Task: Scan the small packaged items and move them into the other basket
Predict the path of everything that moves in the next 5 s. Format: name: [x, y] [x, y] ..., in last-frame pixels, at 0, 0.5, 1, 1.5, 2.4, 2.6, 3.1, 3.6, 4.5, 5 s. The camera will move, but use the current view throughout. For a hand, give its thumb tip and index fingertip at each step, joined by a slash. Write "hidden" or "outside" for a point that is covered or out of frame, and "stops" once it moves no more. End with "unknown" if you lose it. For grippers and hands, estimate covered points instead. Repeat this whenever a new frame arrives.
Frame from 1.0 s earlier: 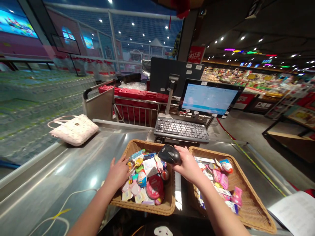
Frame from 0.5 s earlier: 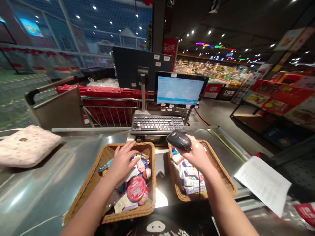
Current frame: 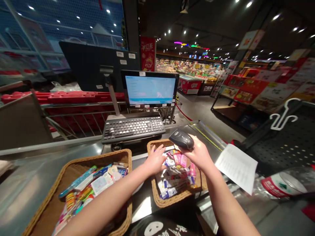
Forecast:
black barcode scanner: [182, 140] [188, 138] [188, 138] [178, 138] [148, 144] [145, 146] [136, 153] [127, 159] [147, 156] [183, 146]
white and blue snack sachet: hidden hidden [168, 148] [155, 138] [137, 133] [134, 135] [115, 155] [104, 175] [97, 186] [94, 190]
left hand: [166, 167]/[165, 162] [171, 162]/[172, 161] [164, 153]/[164, 155] [149, 137]/[148, 141] [121, 136]/[122, 140] [117, 138]/[118, 143] [101, 156]/[102, 161] [85, 178]/[86, 180] [122, 167]/[123, 162] [169, 167]/[171, 161]
right hand: [181, 147]/[181, 139] [187, 145]/[188, 136] [189, 145]/[188, 135] [178, 145]/[176, 135] [149, 153]/[146, 145] [147, 155]/[144, 147] [139, 162]/[135, 154] [130, 168]/[126, 161] [148, 165]/[145, 154] [182, 154]/[182, 144]

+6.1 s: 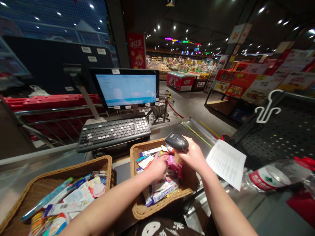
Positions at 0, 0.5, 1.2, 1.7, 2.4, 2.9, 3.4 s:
black barcode scanner: [177, 142] [169, 141] [135, 151] [122, 156] [102, 167] [85, 176] [87, 177]
white and blue snack sachet: hidden [151, 151] [115, 134] [100, 137] [70, 168] [56, 191] [61, 194]
left hand: [167, 175]/[168, 170] [145, 154]/[145, 154] [102, 143]/[103, 141] [84, 148]/[86, 146] [57, 178]/[57, 178] [45, 200]/[44, 200] [54, 195]/[52, 194]
right hand: [176, 150]/[175, 140] [167, 149]/[168, 138] [136, 161]/[133, 149] [124, 167]/[121, 155] [106, 178]/[100, 167] [89, 188]/[84, 179] [91, 188]/[86, 178]

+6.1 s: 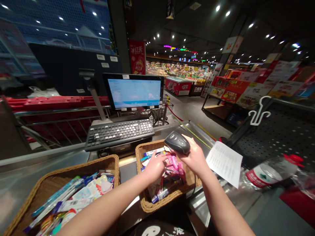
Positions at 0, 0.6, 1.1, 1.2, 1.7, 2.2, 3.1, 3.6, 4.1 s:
black barcode scanner: [177, 142] [158, 147] [145, 153] [143, 153] [126, 158] [112, 167] [129, 163] [173, 152] [186, 147]
white and blue snack sachet: hidden [133, 144] [114, 146] [111, 148] [86, 159] [72, 184] hidden hidden hidden
left hand: [165, 163]/[166, 164] [119, 150]/[120, 153] [99, 154]/[98, 158] [94, 156]/[94, 160] [62, 171]/[69, 171] [52, 194]/[58, 194] [84, 195]/[82, 194] [152, 178]/[156, 171] [169, 189]/[171, 187]
right hand: [177, 151]/[177, 140] [160, 156]/[157, 147] [148, 162]/[144, 151] [146, 162]/[141, 153] [129, 168]/[123, 158] [116, 177]/[109, 169] [130, 173]/[127, 159] [172, 161]/[173, 147] [185, 155]/[185, 144]

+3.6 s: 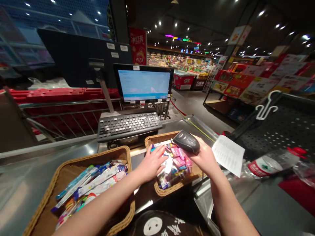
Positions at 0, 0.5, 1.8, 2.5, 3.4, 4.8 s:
black barcode scanner: [186, 142] [197, 138] [197, 135] [195, 137] [177, 145] [129, 158]
white and silver snack sachet: hidden hidden [165, 152] [165, 143] [154, 136] [106, 156]
left hand: [164, 167]/[167, 160] [177, 177]/[179, 175] [168, 173]/[170, 167] [158, 150]/[159, 153] [148, 127]/[145, 132] [88, 151]/[89, 156]
right hand: [185, 150]/[186, 138] [197, 146]/[196, 135] [196, 143]/[196, 132] [195, 145]/[194, 133] [180, 153]/[174, 141] [134, 168]/[126, 159]

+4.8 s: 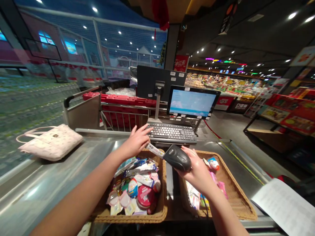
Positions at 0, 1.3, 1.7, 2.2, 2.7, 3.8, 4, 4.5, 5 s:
black barcode scanner: [177, 158] [164, 160] [191, 158] [232, 160] [242, 157] [232, 155] [223, 153] [209, 151] [201, 151]
white and silver snack sachet: [155, 151] [135, 201] stops
flat pink candy box: hidden hidden hidden hidden hidden [206, 153] [199, 143] [183, 137] [175, 135]
left hand: [149, 142]/[147, 146] [135, 181]/[138, 178] [157, 165]/[160, 163] [190, 172]/[192, 165] unknown
right hand: [180, 168]/[175, 158] [164, 169]/[161, 161] [189, 167]/[190, 152] [228, 168]/[229, 155] [240, 165]/[241, 153] [230, 163]/[230, 152] [223, 161]/[222, 150] [208, 160]/[206, 149] [201, 159]/[199, 149]

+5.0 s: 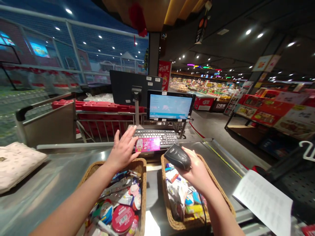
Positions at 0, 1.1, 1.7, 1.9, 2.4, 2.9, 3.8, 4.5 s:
black barcode scanner: [178, 158] [167, 159] [161, 162] [159, 162] [151, 166] [146, 169] [212, 167] [236, 164]
flat pink candy box: [148, 144] [138, 149] [128, 157] [122, 161] [111, 181] [99, 204] [90, 198] [90, 198]
left hand: [139, 150]/[139, 140] [127, 155]/[127, 145] [116, 165]/[115, 154] [110, 170]/[109, 161] [95, 191]/[96, 180] [71, 234]/[82, 205] [171, 183]/[172, 169] [199, 198]/[201, 193]
right hand: [178, 167]/[176, 156] [168, 168]/[164, 156] [161, 171]/[159, 160] [159, 171]/[156, 162] [151, 176]/[148, 163] [147, 179]/[143, 171] [208, 176]/[209, 163] [234, 172]/[232, 162]

